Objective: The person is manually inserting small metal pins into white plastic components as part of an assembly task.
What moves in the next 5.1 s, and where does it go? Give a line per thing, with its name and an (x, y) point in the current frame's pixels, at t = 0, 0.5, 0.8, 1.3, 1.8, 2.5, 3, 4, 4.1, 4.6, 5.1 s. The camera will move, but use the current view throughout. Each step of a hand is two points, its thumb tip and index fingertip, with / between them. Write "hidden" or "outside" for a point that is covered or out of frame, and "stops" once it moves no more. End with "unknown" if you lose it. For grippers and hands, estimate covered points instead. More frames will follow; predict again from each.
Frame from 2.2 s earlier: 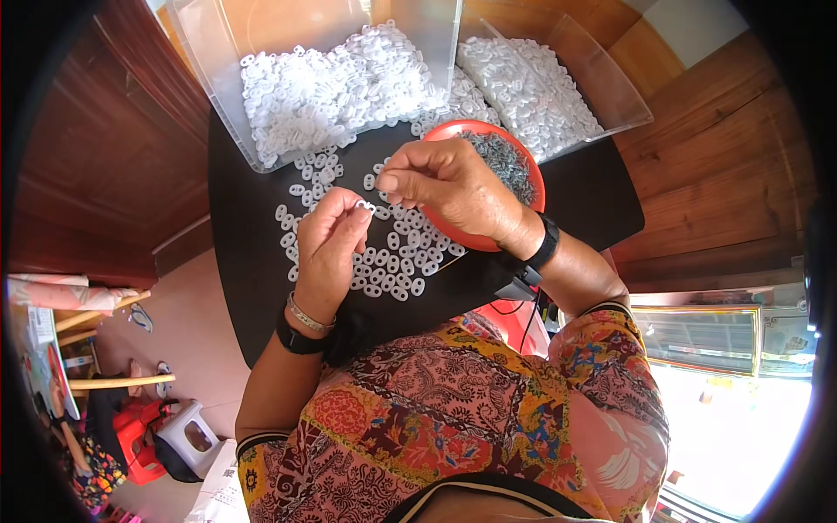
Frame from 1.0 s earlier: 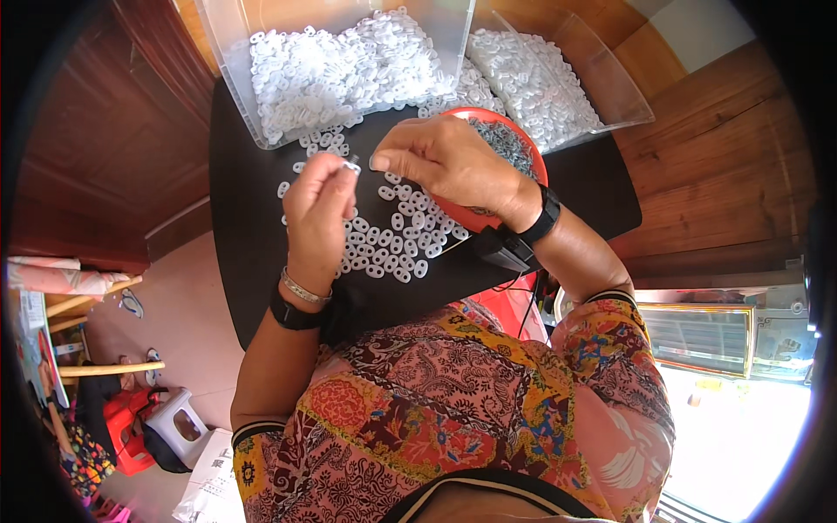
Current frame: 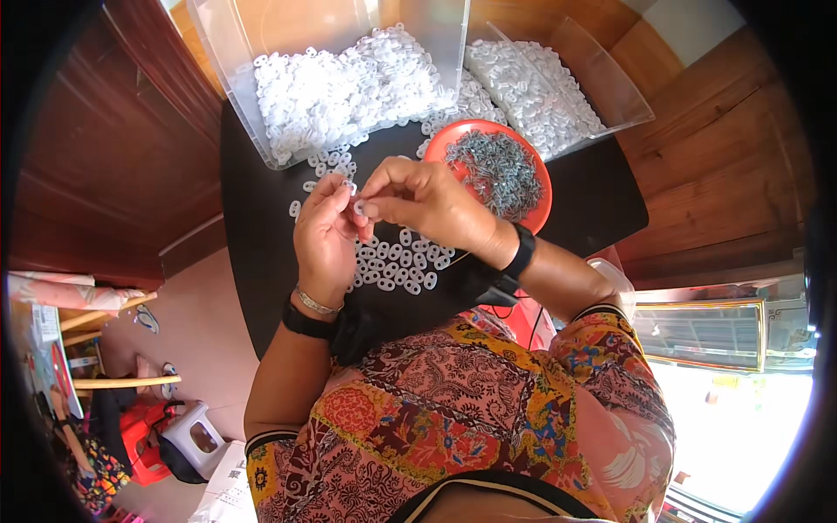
white oval plastic piece: (349, 187) (351, 189) (362, 197) (348, 192) (349, 195) (353, 193) (364, 202) stops
white oval plastic piece: (360, 208) (370, 198) (378, 191) (363, 200) (357, 210) (364, 205) (375, 180) (369, 194) stops
left hand: (340, 186)/(353, 192) (346, 190)/(357, 198) (355, 196)/(369, 202) (338, 192)/(354, 198) (337, 191)/(347, 194) (345, 193)/(356, 200) (356, 203)/(361, 217) (359, 205)/(363, 219) (360, 205)/(365, 218) (355, 201)/(366, 211) (362, 207)/(368, 213)
right hand: (364, 211)/(362, 206) (367, 206)/(370, 205) (380, 176)/(374, 186) (376, 194)/(368, 195) (373, 212)/(367, 204) (373, 211)/(368, 201) (385, 181)/(380, 177) (378, 196)/(374, 188) (377, 200)/(372, 191) (371, 223)/(373, 195) (382, 222)/(373, 197)

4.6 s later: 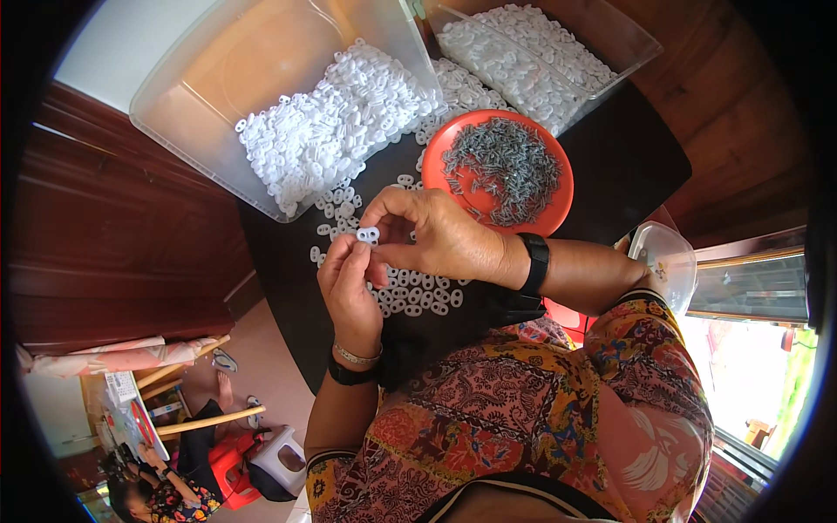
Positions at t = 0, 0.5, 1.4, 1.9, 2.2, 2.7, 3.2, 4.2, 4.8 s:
white oval plastic piece: (368, 241) (364, 245) (366, 264) (368, 283) (368, 283) (365, 255) hidden hidden hidden
white oval plastic piece: (368, 234) (364, 237) (365, 253) (368, 275) (368, 276) (364, 251) hidden hidden hidden
left hand: (358, 241)/(373, 246) (358, 251)/(371, 251) (368, 273)/(350, 243) (372, 295)/(355, 259) (369, 297)/(354, 258) (358, 264)/(354, 244) (350, 250)/(358, 249) (324, 221)/(339, 231) (329, 219)/(341, 231)
right hand: (378, 258)/(372, 231) (380, 263)/(364, 241) (385, 277)/(358, 252) (388, 295)/(362, 274) (387, 294)/(364, 277) (376, 273)/(360, 254) (476, 74)/(468, 48) (403, 172)/(403, 168) (417, 183)/(416, 177)

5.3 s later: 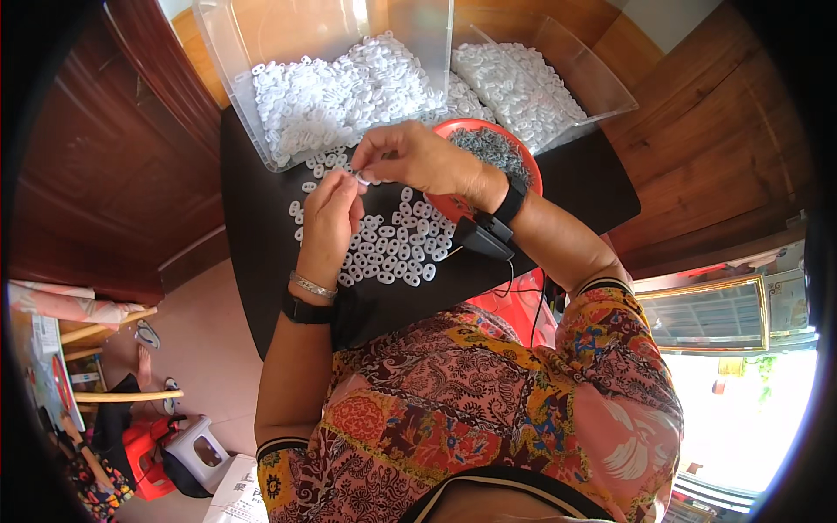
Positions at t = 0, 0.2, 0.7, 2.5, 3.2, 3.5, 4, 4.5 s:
small metal pin: hidden hidden hidden hidden (400, 165) (365, 180) stops
left hand: (351, 177)/(363, 193) (345, 178)/(369, 192) (353, 184)/(363, 193) (354, 188)/(361, 202) (355, 184)/(364, 195) (353, 185)/(361, 196) (365, 189)/(368, 200) (367, 191)/(367, 205)
right hand: (364, 176)/(357, 169) (369, 184)/(355, 171) (371, 196)/(362, 182) (451, 165)/(451, 161) (415, 164)/(404, 158) (373, 186)/(371, 185) (376, 166)/(372, 174) (372, 176)/(369, 183)

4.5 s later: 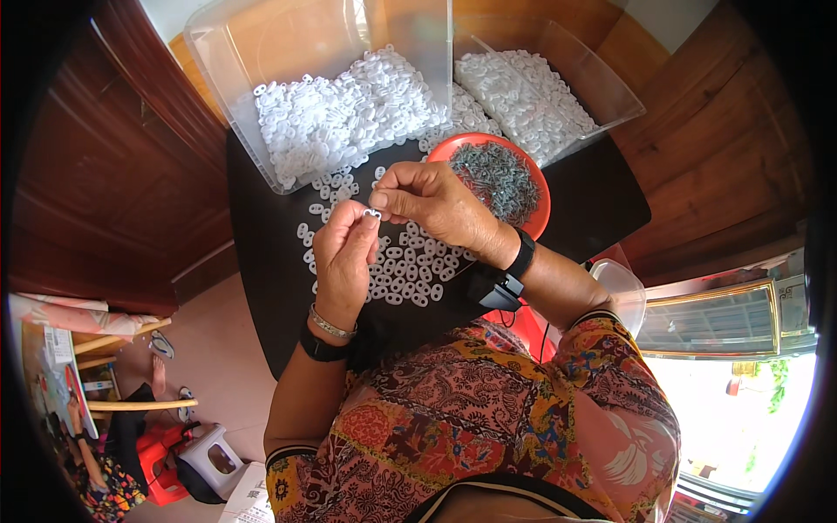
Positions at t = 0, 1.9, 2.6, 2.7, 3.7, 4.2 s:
white oval plastic piece: (373, 213) hidden (340, 200) (341, 201) (342, 202) (356, 208)
white oval plastic piece: hidden hidden hidden hidden (385, 251) (373, 215)
left hand: (371, 215)/(373, 228) (377, 214)/(379, 229) (340, 202)/(347, 215) (340, 202)/(347, 215) (335, 202)/(347, 215) (352, 207)/(357, 211)
right hand: (375, 200)/(373, 207) (377, 206)/(389, 209) (382, 242)/(383, 234) (384, 239)/(384, 233) (388, 254)/(391, 245) (381, 222)/(381, 212)

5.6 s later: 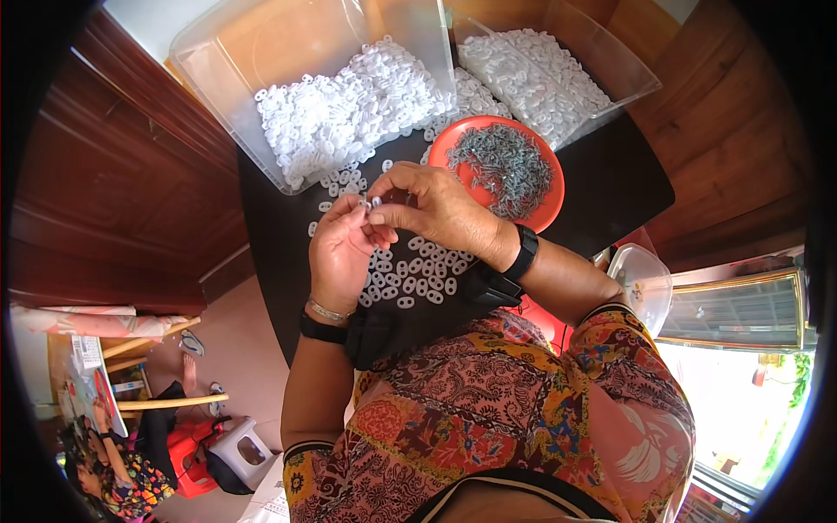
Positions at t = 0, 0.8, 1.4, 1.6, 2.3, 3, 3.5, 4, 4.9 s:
white oval plastic piece: (364, 204) (371, 211) (370, 211) (373, 212) (369, 216) (365, 211) (371, 211) (379, 216) (379, 217)
white oval plastic piece: (375, 201) (378, 198) (383, 190) (383, 192) (370, 211) (377, 223) (384, 190) stops
left hand: (355, 206)/(367, 214) (363, 210)/(376, 221) (361, 212)/(372, 220) (364, 212)/(377, 225) (361, 213)/(370, 224) (354, 210)/(368, 218) (363, 212)/(377, 220) (372, 213)/(382, 231) (373, 216)/(381, 232)
right hand: (378, 217)/(378, 203) (386, 203)/(383, 204) (394, 193)/(385, 185) (394, 192)/(385, 186) (387, 217)/(373, 208) (389, 228)/(387, 218) (394, 188)/(390, 182) stops

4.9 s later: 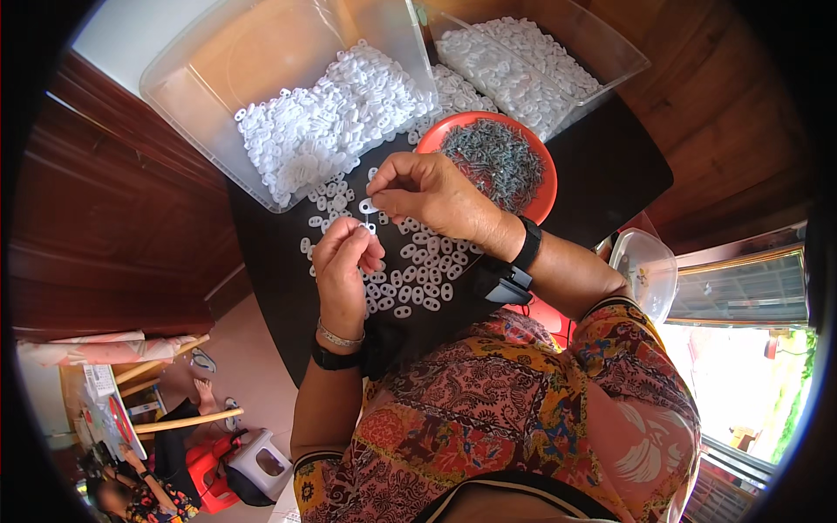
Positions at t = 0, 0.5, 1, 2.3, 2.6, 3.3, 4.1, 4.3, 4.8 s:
white oval plastic piece: (368, 228) (369, 228) (371, 229) (364, 226) (363, 228) (360, 231) (358, 309) (357, 321) (357, 331)
white oval plastic piece: (369, 205) (367, 209) (366, 213) (359, 216) (360, 219) (360, 224) (356, 299) (355, 312) (356, 324)
right hand: (376, 204)/(373, 198) (375, 206)/(371, 200) (373, 212)/(369, 208) (368, 217)/(366, 213) (369, 221)/(365, 217) (370, 251)/(365, 227) (378, 328)/(353, 307) (379, 336)/(354, 315) (377, 344)/(354, 327)

